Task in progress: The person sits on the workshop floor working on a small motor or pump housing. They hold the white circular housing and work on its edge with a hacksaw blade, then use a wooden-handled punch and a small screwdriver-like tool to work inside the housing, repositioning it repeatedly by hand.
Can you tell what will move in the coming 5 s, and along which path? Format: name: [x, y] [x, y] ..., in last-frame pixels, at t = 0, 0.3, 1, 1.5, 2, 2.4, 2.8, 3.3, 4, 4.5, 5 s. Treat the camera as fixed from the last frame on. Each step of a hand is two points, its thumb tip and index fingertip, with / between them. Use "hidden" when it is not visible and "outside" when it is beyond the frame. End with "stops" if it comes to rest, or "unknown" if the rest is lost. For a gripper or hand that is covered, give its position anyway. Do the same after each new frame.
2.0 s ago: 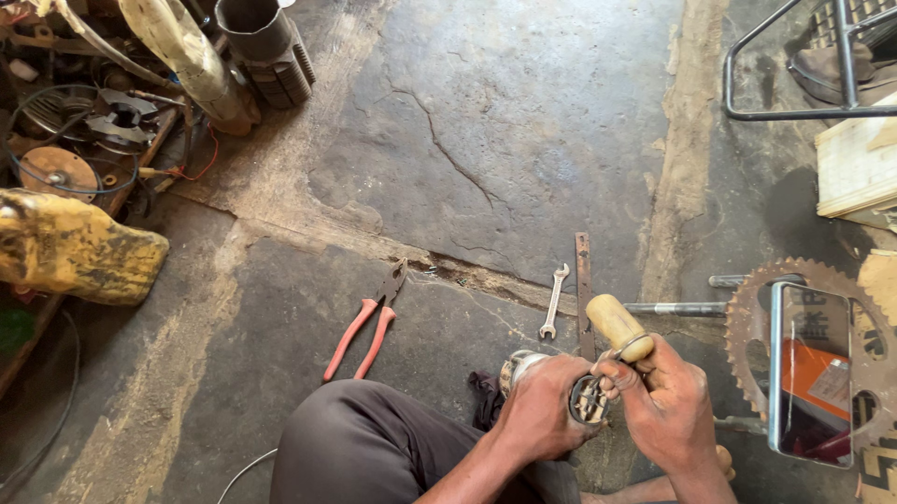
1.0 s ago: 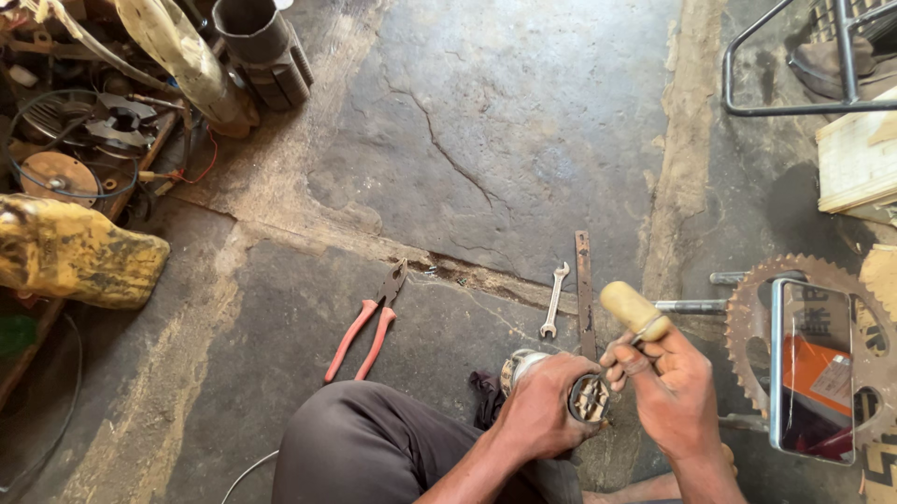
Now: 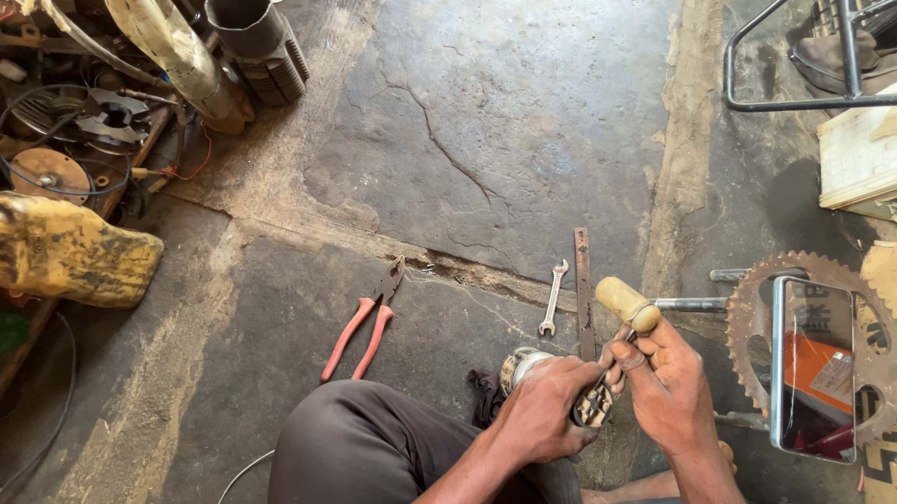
wooden-handled pick with thin metal shaft: [628, 308] [624, 312] [628, 307] [627, 306] [634, 303] [631, 304] [628, 302] [626, 302] [632, 303] [621, 315] [632, 329]

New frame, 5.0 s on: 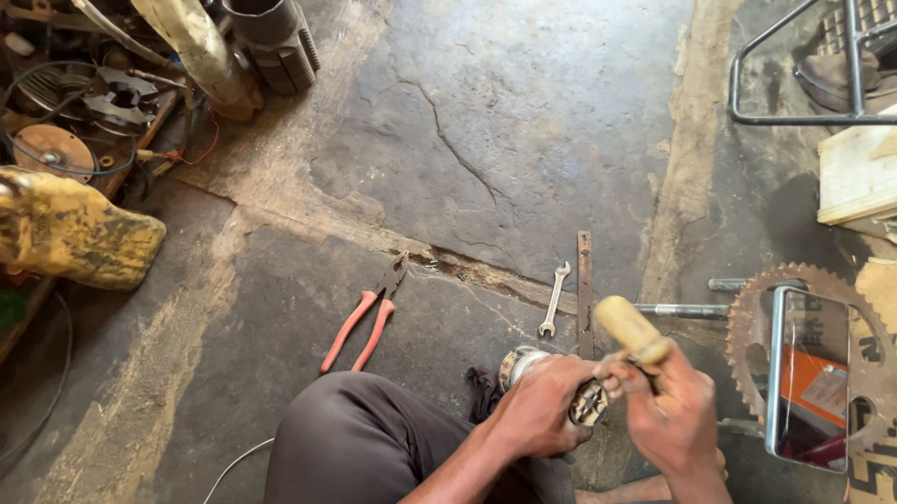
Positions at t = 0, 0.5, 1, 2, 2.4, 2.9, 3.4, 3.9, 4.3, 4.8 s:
small cylindrical motor housing with black rim: [561, 389] [560, 383] [559, 378] [543, 376] [540, 373] [551, 379] [553, 377] [554, 381] stops
wooden-handled pick with thin metal shaft: [632, 333] [641, 364] [645, 342] [596, 382] [591, 378] [590, 342] [614, 323] [621, 335] [629, 331] [626, 345]
left hand: [587, 428]/[603, 377] [592, 410]/[591, 363] [592, 411]/[590, 361] [583, 409]/[580, 362] [579, 399]/[574, 363] [583, 405]/[582, 372] [583, 403]/[580, 371] [587, 401]/[583, 367] [585, 421]/[588, 363] [587, 417]/[591, 358]
right hand: [615, 360]/[621, 351] [623, 369]/[626, 364] [618, 356]/[616, 333] [602, 388]/[603, 366] [584, 385]/[583, 370] [587, 361]/[602, 349] [594, 349]/[606, 345] [600, 357]/[610, 348] [607, 356]/[613, 354] [611, 363]/[619, 353]

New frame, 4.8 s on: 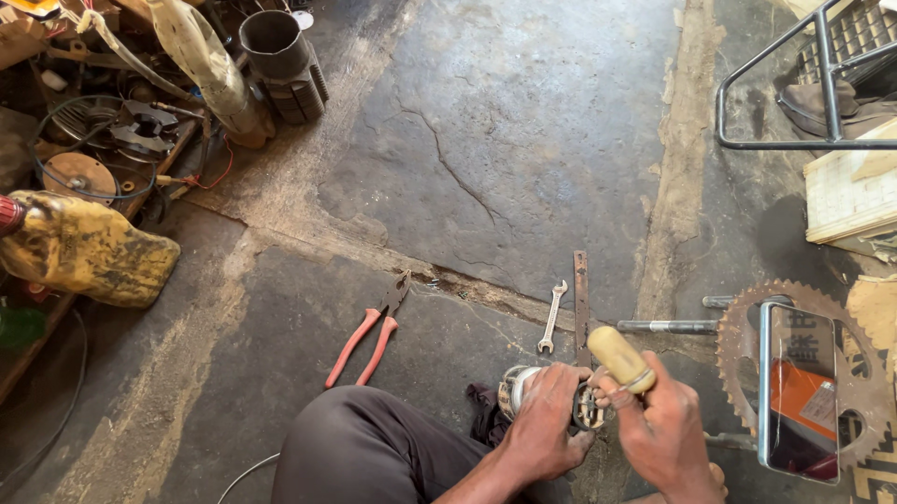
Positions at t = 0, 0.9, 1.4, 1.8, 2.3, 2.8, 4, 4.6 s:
small cylindrical motor housing with black rim: [559, 399] [556, 397] [557, 401] [554, 412] [547, 407] [546, 419] [543, 407] [542, 412]
wooden-handled pick with thin metal shaft: [622, 361] [628, 346] [667, 361] [727, 375] [686, 366] [648, 397] [636, 373] [620, 365]
left hand: [587, 434]/[590, 375] [594, 429]/[583, 370] [593, 431]/[586, 379] [581, 444]/[579, 397] [571, 438]/[568, 397] [570, 453]/[570, 408] [569, 439]/[564, 393] [566, 442]/[573, 398]
right hand: [609, 379]/[617, 369] [606, 370]/[606, 362] [634, 378]/[629, 365] [679, 390]/[667, 385] [647, 391]/[644, 380] [608, 413]/[605, 405] [594, 394]/[587, 389] [590, 393]/[579, 391]

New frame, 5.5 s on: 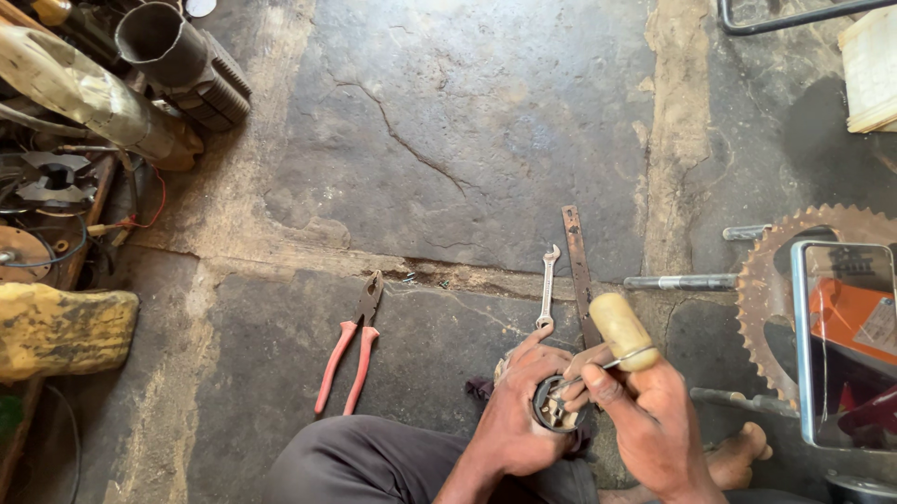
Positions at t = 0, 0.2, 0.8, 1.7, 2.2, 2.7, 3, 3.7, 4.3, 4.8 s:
small cylindrical motor housing with black rim: [547, 395] [553, 403] [558, 414] [559, 416] [559, 413] stops
wooden-handled pick with thin metal shaft: [625, 335] [628, 333] [612, 339] [605, 334] [613, 335] [618, 336] [613, 337] [619, 338] stops
left hand: [574, 428]/[579, 377] [579, 436]/[584, 391] [576, 452]/[599, 404] [577, 454]/[601, 413] [575, 448]/[594, 404] [582, 443]/[597, 394] [587, 446]/[606, 390] stops
right hand: [591, 370]/[581, 371] [600, 373]/[591, 371] [598, 380]/[597, 376] [593, 381]/[589, 352] [597, 378]/[601, 364] [599, 375]/[607, 359] [601, 379]/[606, 369] [605, 378]/[610, 364] [605, 379]/[610, 365] [602, 376]/[604, 357]

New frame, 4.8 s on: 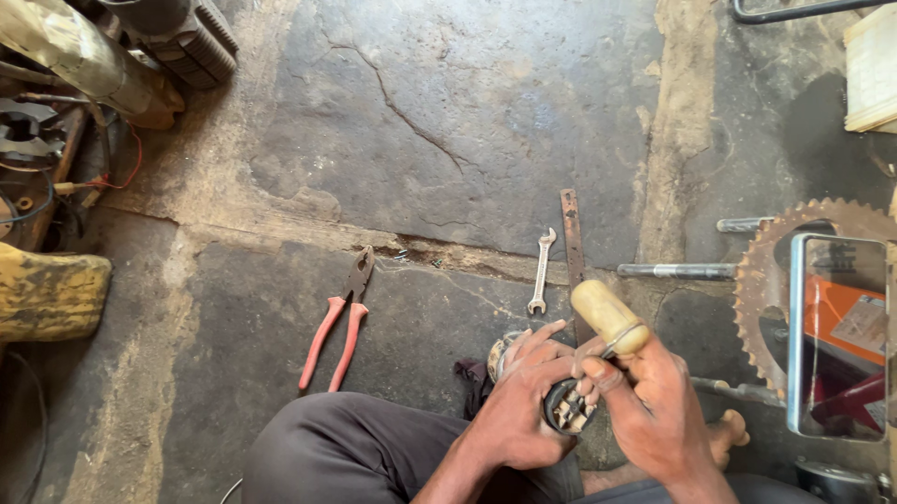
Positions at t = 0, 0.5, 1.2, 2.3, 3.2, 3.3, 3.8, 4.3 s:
small cylindrical motor housing with black rim: [551, 392] [551, 391] [551, 392] [550, 389] [555, 364] stops
wooden-handled pick with thin metal shaft: [611, 321] [611, 317] [613, 320] [621, 315] [634, 344] [638, 344] [628, 331] [629, 342]
left hand: [570, 432]/[589, 380] [571, 431]/[589, 380] [573, 432]/[590, 379] [568, 429]/[585, 374] [612, 406]/[586, 343] stops
right hand: [591, 361]/[594, 343] [590, 360]/[591, 341] [594, 361]/[593, 325] [600, 359]/[596, 334] [605, 366]/[609, 350] stops

